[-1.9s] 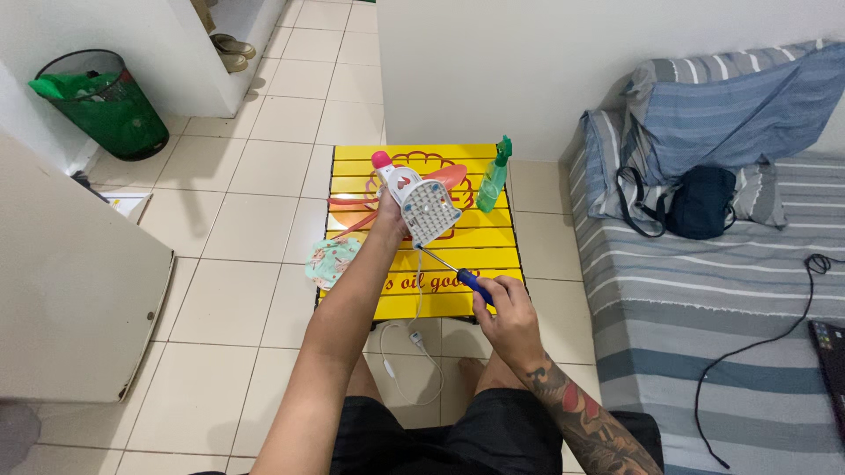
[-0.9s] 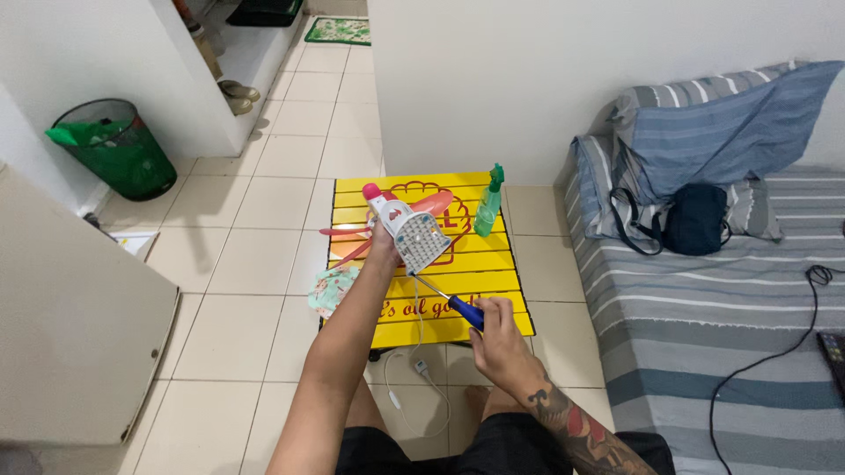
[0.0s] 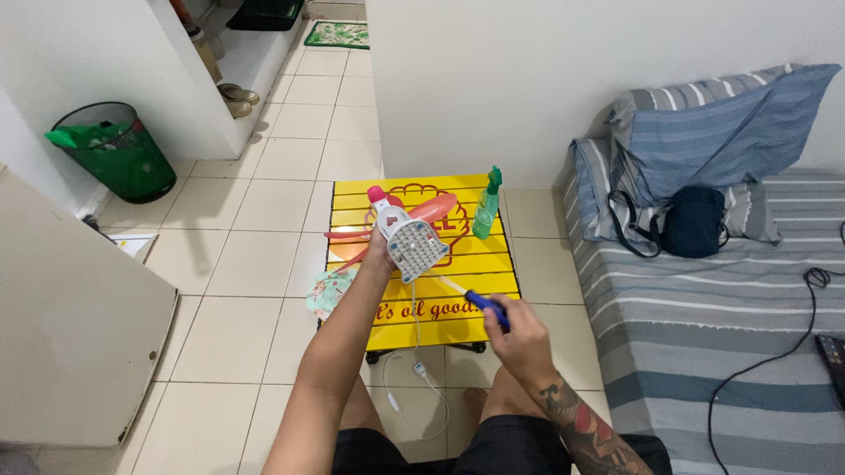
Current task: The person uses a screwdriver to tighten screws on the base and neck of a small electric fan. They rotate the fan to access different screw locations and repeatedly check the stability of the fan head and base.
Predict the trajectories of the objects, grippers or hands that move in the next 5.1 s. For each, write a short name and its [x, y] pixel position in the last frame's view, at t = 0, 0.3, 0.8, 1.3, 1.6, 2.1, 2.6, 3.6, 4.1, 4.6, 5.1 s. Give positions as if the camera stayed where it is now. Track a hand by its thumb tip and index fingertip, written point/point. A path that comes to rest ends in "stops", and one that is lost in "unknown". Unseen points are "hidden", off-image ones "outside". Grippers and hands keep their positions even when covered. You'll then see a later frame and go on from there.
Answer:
white clip fan with pink blades: [395, 228] [394, 230] [393, 227] [392, 227] [392, 228] [392, 219] [396, 232] [403, 253] [404, 251] [413, 252] [418, 248]
blue-handled screwdriver: [473, 297] [485, 285] [486, 281] [484, 278] [482, 286] [490, 289] [474, 274] [465, 272] [458, 264] [458, 253] [458, 244]
left hand: [385, 201]/[421, 207] [388, 202]/[418, 205] [379, 198]/[427, 205] [381, 201]/[425, 205] [392, 217]/[404, 218] [410, 253]/[415, 249] [412, 254]/[408, 251] [419, 278]/[414, 266] [419, 266]/[409, 253] [396, 236]/[417, 239] [412, 238]/[395, 222]
right hand: [487, 311]/[494, 298] [497, 301]/[505, 288] [497, 298]/[507, 284] [492, 302]/[508, 280] [495, 297]/[503, 285] [508, 293]/[515, 285] [489, 296]/[497, 278] [479, 291]/[487, 270] [470, 284]/[478, 264] [471, 273]/[480, 253] [472, 267]/[481, 247]

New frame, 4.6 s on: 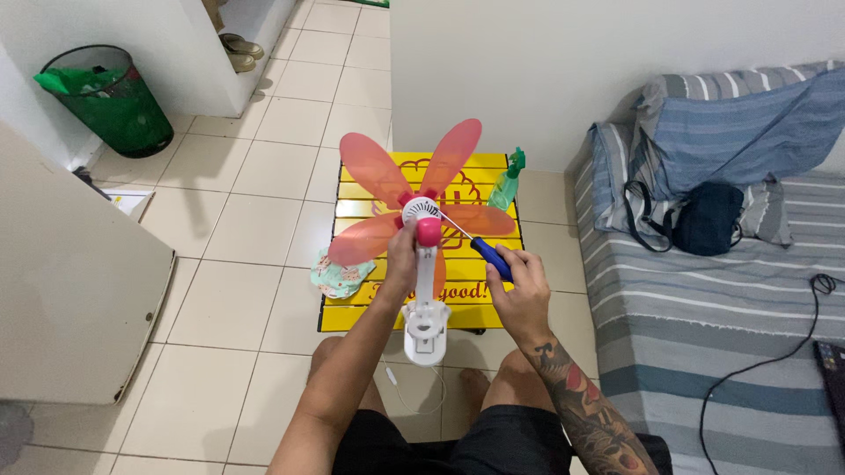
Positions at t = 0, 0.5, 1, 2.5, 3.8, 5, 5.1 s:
left hand: [408, 219]/[430, 224] [427, 224]/[408, 205] [428, 208]/[415, 200] [413, 210]/[408, 201] [411, 212]/[406, 210] [403, 209]/[397, 204] [402, 210]/[400, 204]
right hand: [490, 266]/[500, 246] [492, 261]/[504, 241] [488, 264]/[496, 237] [496, 250]/[500, 242] [492, 257]/[508, 240] [503, 262]/[513, 248] [500, 265]/[510, 250]

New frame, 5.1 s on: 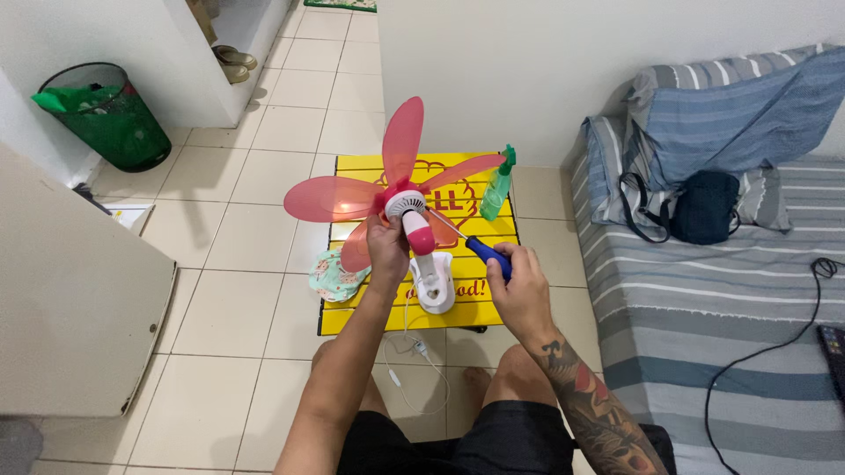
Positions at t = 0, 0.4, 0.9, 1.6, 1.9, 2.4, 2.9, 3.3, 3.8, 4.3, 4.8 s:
blue-handled screwdriver: [471, 243] [468, 247] [463, 247] [460, 250] [459, 246] [458, 246] [458, 246] [472, 246] [462, 244] [452, 247] [450, 245]
left hand: [395, 212]/[393, 206] [385, 208]/[400, 205] [383, 208]/[394, 202] [385, 209]/[390, 202] [385, 208]/[389, 201] [383, 208]/[394, 204] [387, 212]/[391, 214] [412, 238]/[402, 207] [412, 230]/[399, 193] [420, 233]/[402, 189] [421, 232]/[403, 188]
right hand: [491, 262]/[501, 247] [487, 266]/[496, 251] [475, 278]/[494, 251] [479, 269]/[488, 260] [472, 274]/[488, 250] [469, 273]/[487, 249] [468, 270]/[485, 249] [490, 261]/[499, 252] [478, 268]/[486, 252] [465, 270]/[472, 254] [465, 269]/[475, 248]

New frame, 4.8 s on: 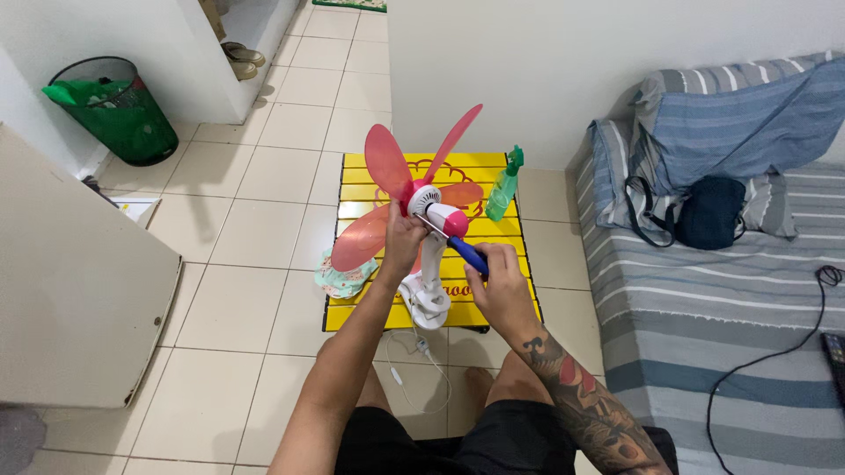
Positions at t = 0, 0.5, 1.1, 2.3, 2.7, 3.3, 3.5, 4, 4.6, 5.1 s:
white clip fan with pink blades: [429, 227] [429, 227] [431, 230] [417, 228] [421, 235] [423, 243] [423, 241] [425, 244] [424, 234] [426, 236]
blue-handled screwdriver: [454, 243] [450, 244] [451, 247] [485, 264] [479, 262] stops
left hand: [425, 230]/[408, 186] [425, 229]/[409, 189] [430, 226]/[416, 192] [421, 229]/[381, 196] [405, 223]/[415, 216] [401, 230]/[414, 219] [402, 228]/[417, 218] [408, 230]/[420, 217] [417, 227]/[426, 211] [422, 228]/[428, 212]
right hand: [469, 267]/[479, 246] [463, 272]/[475, 251] [460, 273]/[474, 254] [502, 282]/[514, 267] [497, 282]/[507, 265] [501, 283]/[509, 264] [505, 280]/[509, 258] [505, 276]/[508, 255] [487, 282]/[493, 256] [487, 276]/[494, 257]

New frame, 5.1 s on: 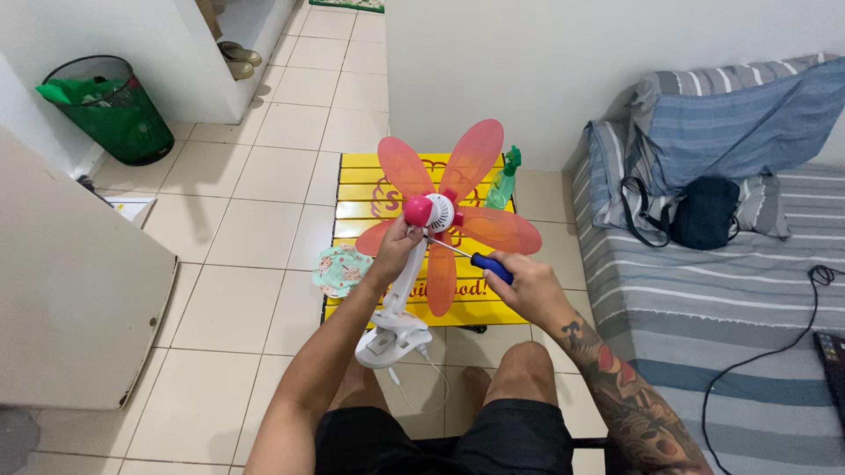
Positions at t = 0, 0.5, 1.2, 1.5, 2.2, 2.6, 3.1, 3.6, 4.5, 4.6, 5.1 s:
white clip fan with pink blades: [425, 235] [425, 236] [426, 236] [428, 234] [432, 236] [429, 236] [420, 222] [421, 220] [412, 200] [405, 194] [385, 191]
blue-handled screwdriver: [477, 260] [478, 260] [475, 262] [479, 260] [485, 261] [485, 265] [450, 271] [435, 250] [429, 233] [436, 234] [461, 271]
left hand: [421, 227]/[427, 211] [422, 225]/[427, 209] [423, 225]/[428, 212] [425, 225]/[429, 208] [431, 230]/[432, 211] [430, 233]/[429, 207] [412, 218]/[409, 199] [410, 216]/[412, 200] [416, 274]/[426, 254] [411, 269]/[419, 250] [401, 263]/[408, 237]
right hand: [486, 275]/[493, 255] [490, 270]/[493, 264] [484, 277]/[488, 259] [486, 271]/[491, 255] [498, 266]/[500, 266] [494, 270]/[500, 281] [452, 295]/[461, 284] [431, 280]/[435, 270] [427, 258]/[438, 244] [437, 258]/[449, 239] [476, 286]/[479, 265]

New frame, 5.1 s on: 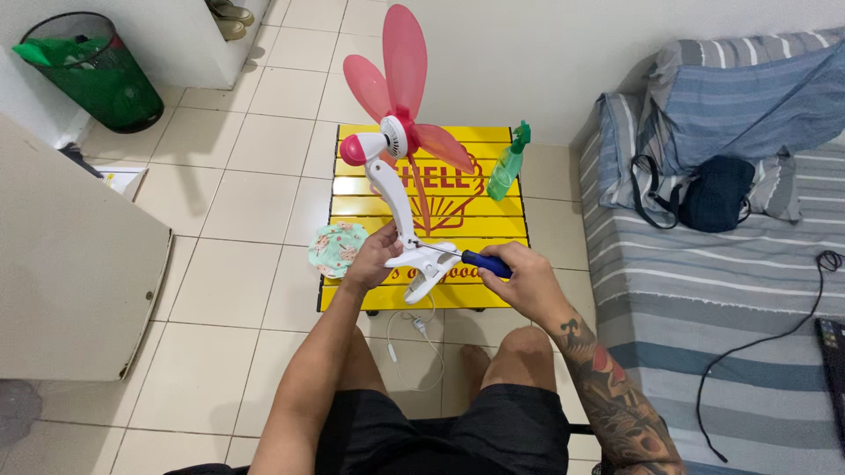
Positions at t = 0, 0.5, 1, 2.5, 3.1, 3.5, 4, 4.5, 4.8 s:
white clip fan with pink blades: [387, 169] [393, 168] [411, 167] [417, 172] [404, 172] [418, 171] [407, 172] stops
blue-handled screwdriver: [467, 257] [467, 257] [464, 255] [464, 260] [464, 260] [481, 249] [470, 238] [464, 239] [460, 240]
left hand: [404, 244]/[411, 218] [408, 247]/[413, 218] [411, 246]/[416, 217] [410, 247]/[414, 220] [408, 245]/[408, 218] [407, 242]/[405, 216] [433, 242]/[419, 215] [436, 193]/[426, 199] [430, 199]/[426, 206]
right hand: [482, 273]/[486, 252] [481, 272]/[483, 254] [480, 275]/[473, 253] [467, 271]/[472, 256] [469, 274]/[480, 267] [475, 270]/[487, 262] [448, 245]/[446, 248] [445, 246]/[439, 247] [440, 247]/[439, 255]

